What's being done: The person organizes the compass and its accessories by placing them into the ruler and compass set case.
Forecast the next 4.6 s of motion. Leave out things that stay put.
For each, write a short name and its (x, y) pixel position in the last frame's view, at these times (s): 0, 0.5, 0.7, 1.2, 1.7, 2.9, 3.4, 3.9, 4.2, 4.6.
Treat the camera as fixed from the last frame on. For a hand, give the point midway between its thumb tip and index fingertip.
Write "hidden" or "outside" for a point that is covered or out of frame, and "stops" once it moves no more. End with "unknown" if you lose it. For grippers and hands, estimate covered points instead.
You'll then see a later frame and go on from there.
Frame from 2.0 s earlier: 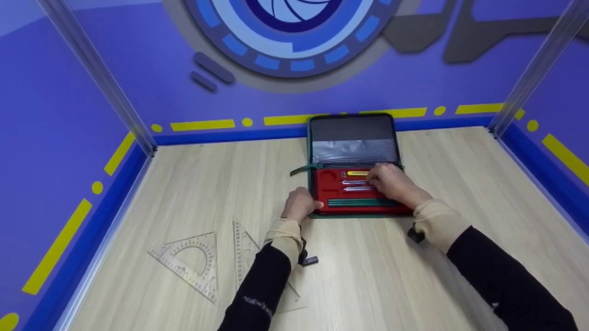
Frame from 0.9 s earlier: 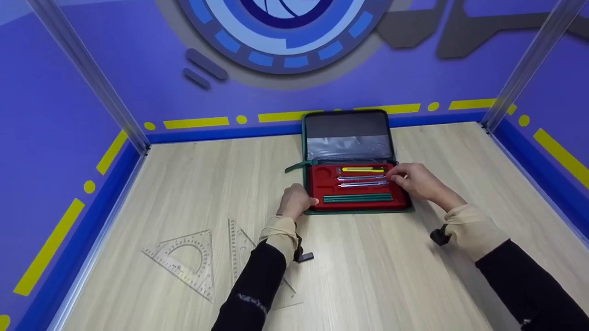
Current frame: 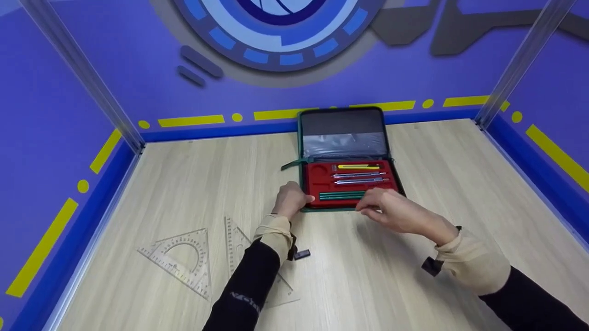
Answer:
small dark gray lead case: (302, 254) (302, 254) (302, 254) (301, 254) (301, 253) hidden (371, 184) (374, 175) (376, 171) (373, 169)
right hand: (362, 216) (348, 239) (335, 246) (311, 254) (304, 258) (355, 209) (368, 190) (374, 182) (378, 175) (377, 173)

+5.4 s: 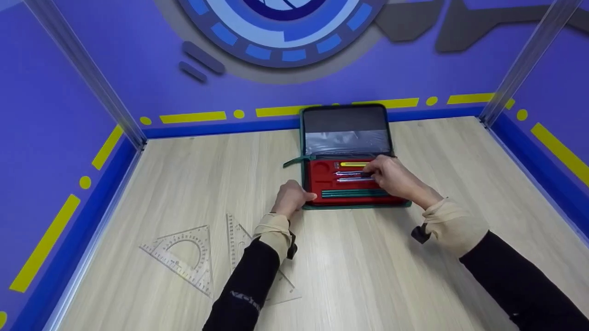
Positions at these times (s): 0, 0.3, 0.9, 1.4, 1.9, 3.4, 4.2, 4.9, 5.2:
small dark gray lead case: (367, 174) (364, 179) (358, 183) stops
left hand: (314, 201) (314, 201) (314, 201) (314, 201) (314, 201) (314, 204) (324, 205) (288, 237) (282, 250)
right hand: (372, 176) (370, 181) (364, 186) (364, 187) (366, 187) (396, 189) (400, 199) stops

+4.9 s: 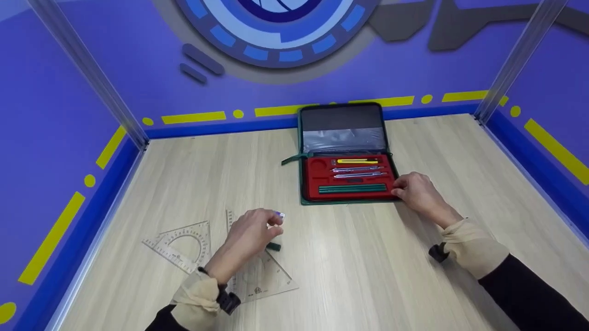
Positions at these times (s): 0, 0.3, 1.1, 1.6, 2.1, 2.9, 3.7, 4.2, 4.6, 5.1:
small dark green block: (274, 246) (274, 246) (277, 247) (278, 244) (286, 229) (313, 190) (328, 178) (331, 178) (332, 177) (339, 178)
left hand: (285, 230) (280, 243) (279, 247) (280, 243) (290, 232) (318, 196) (334, 183) (334, 183) (333, 181) (343, 180)

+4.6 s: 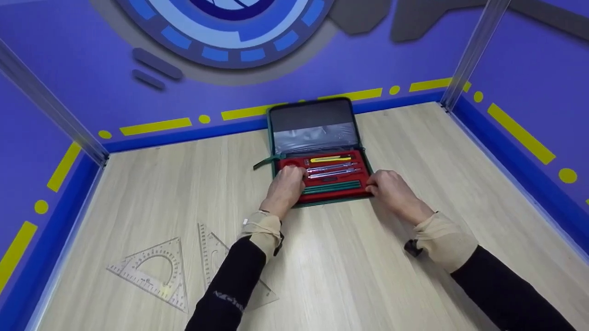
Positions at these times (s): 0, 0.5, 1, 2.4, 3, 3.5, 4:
left hand: (307, 182) (317, 180) (316, 174) (281, 184) (269, 215) (261, 224) (261, 229)

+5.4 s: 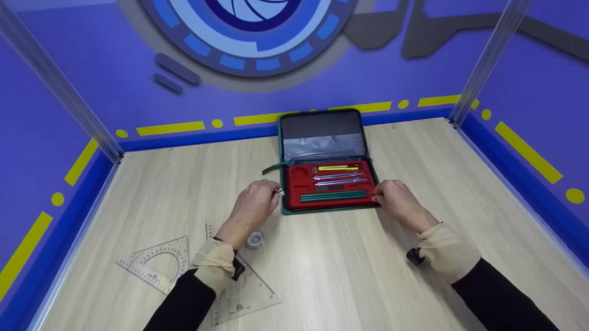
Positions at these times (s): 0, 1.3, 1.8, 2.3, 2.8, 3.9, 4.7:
blue and white eraser: (279, 192) (305, 182) (305, 185) stops
left hand: (282, 195) (305, 184) (304, 187) (304, 189) (303, 189) (290, 191) (271, 197)

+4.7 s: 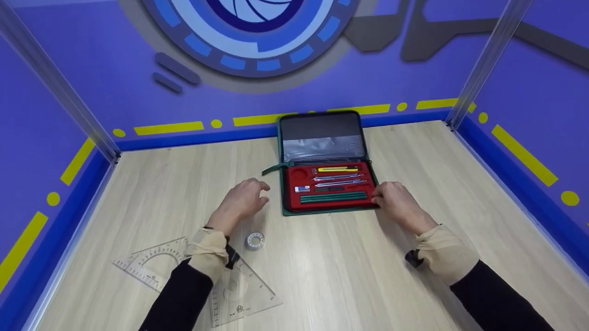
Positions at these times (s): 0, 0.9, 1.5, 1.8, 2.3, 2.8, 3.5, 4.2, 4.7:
small clear tape roll: (255, 240) (255, 240) (258, 240) (258, 239) (261, 239) (264, 233) (283, 196) (296, 172) (301, 170)
left hand: (271, 198) (266, 228) (266, 245) (266, 245) (265, 245) (270, 235) (291, 198) (301, 175) (305, 172)

